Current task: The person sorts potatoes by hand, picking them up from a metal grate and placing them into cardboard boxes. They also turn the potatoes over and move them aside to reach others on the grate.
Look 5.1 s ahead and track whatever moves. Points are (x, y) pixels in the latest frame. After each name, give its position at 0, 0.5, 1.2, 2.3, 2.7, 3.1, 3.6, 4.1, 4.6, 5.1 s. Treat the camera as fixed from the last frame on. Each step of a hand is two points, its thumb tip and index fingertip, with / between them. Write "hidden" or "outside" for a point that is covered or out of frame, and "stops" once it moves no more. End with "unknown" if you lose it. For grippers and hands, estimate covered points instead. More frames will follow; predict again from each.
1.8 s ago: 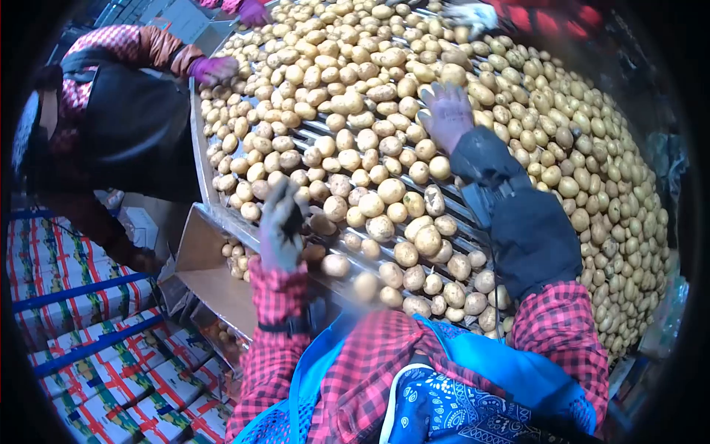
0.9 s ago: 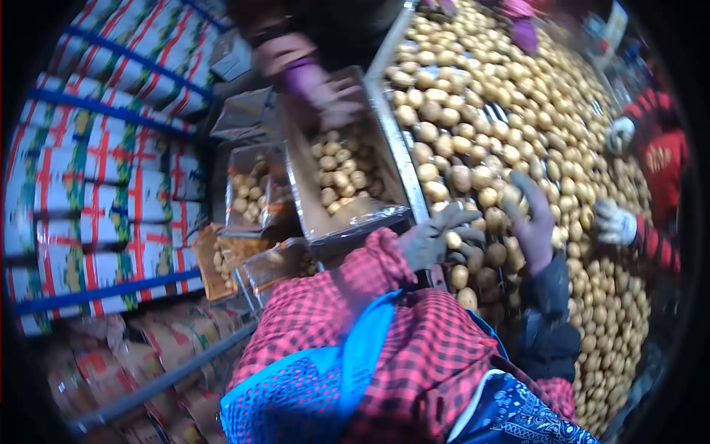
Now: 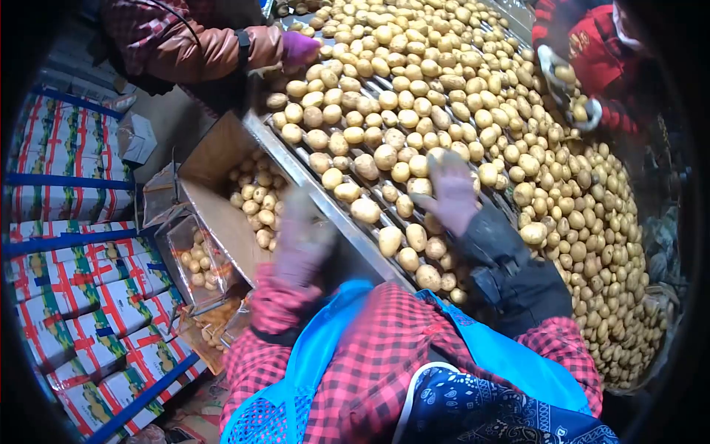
yellow potato: hidden hidden hidden hidden (415, 234) (410, 233) (382, 242) (277, 273) (243, 292) hidden
left hand: (322, 218)/(307, 187) (383, 208)/(386, 192) (384, 157)/(378, 130) (215, 221)/(216, 211) (396, 232)/(400, 213) (431, 250)/(412, 201) (385, 245)/(384, 210) (283, 284)/(269, 251) (233, 290)/(234, 279) (186, 310)/(185, 308)
right hand: (420, 196)/(432, 158) (453, 193)/(470, 155) (437, 182)/(450, 155) (448, 167)/(451, 147) (448, 176)/(445, 156) (421, 225)/(416, 220) (414, 216)/(404, 211) (399, 244)/(391, 224) (426, 241)/(417, 224) (533, 227)/(539, 209)

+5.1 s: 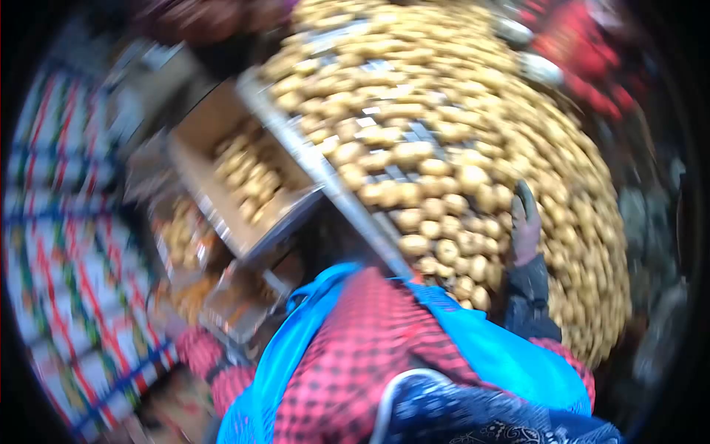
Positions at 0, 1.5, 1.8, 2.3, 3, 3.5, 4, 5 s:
pair of round potatoes: hidden hidden (487, 216) (450, 210) (172, 250) hidden hidden hidden
large blemished potato: hidden (522, 187) (506, 188) (476, 176) hidden hidden hidden hidden
left hand: (163, 287)/(162, 285) (457, 196)/(467, 170) (493, 215)/(492, 190) (434, 173)/(462, 179) (173, 264)/(172, 254) (320, 221)/(303, 185) (413, 261)/(434, 229) (307, 244)/(310, 215)
right hand: (516, 200)/(521, 184) (512, 194)/(529, 173) (505, 189)/(509, 179) (493, 179)/(472, 161) (207, 227)/(207, 199) (527, 272)/(544, 258) (477, 247)/(491, 226) (362, 204)/(343, 189)

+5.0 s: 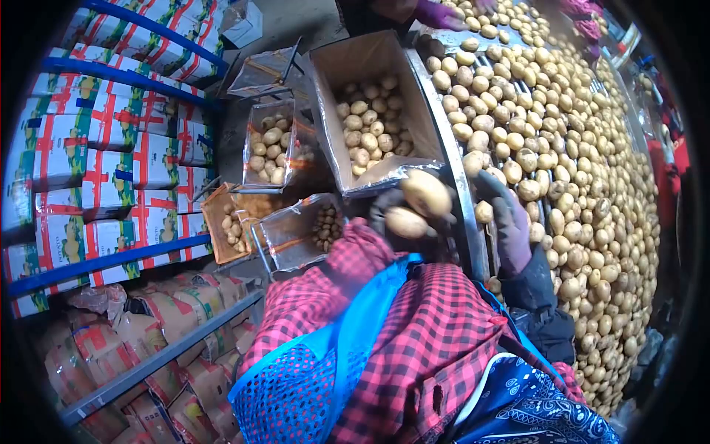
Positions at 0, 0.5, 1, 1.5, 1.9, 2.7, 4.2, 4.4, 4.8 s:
large round potato: hidden hidden hidden (544, 253) (523, 251) (281, 145) hidden hidden hidden
pair of round potatoes: hidden hidden hidden hidden hidden hidden (481, 209) (451, 203) (270, 163)
left hand: (422, 210)/(432, 187) (340, 110)/(339, 97) (529, 286)/(546, 273) (560, 231)/(565, 250) (547, 232)/(553, 243) (258, 137)/(269, 129) (479, 194)/(494, 177) (456, 201)/(468, 173) (253, 155)/(263, 147)
right hand: (495, 198)/(479, 178) (579, 332)/(581, 324) (561, 272)/(584, 264) (600, 263)/(615, 257) (604, 256)/(619, 239) (557, 227)/(573, 210) (505, 207)/(503, 185) (503, 203)/(493, 185) (531, 222)/(525, 210)

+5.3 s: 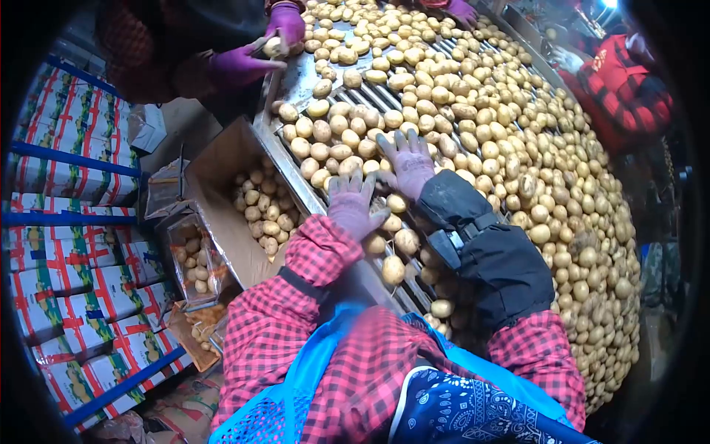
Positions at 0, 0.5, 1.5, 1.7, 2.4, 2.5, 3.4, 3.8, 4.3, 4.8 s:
left hand: (385, 213)/(370, 175) (385, 174)/(372, 138) (371, 220)/(367, 188) (368, 216)/(366, 188) (369, 215)/(364, 195) (370, 220)/(364, 195) (366, 208)/(367, 189) (370, 213)/(368, 193) (347, 147)/(345, 127) (392, 106)/(384, 87)
right hand: (378, 174)/(381, 135) (417, 114)/(426, 86) (421, 113)/(437, 102) (403, 153)/(422, 121) (369, 163)/(372, 137) (349, 169)/(346, 134) (444, 141)/(463, 121) (393, 152)/(391, 121) (467, 174)/(481, 148) (479, 186)/(492, 160)

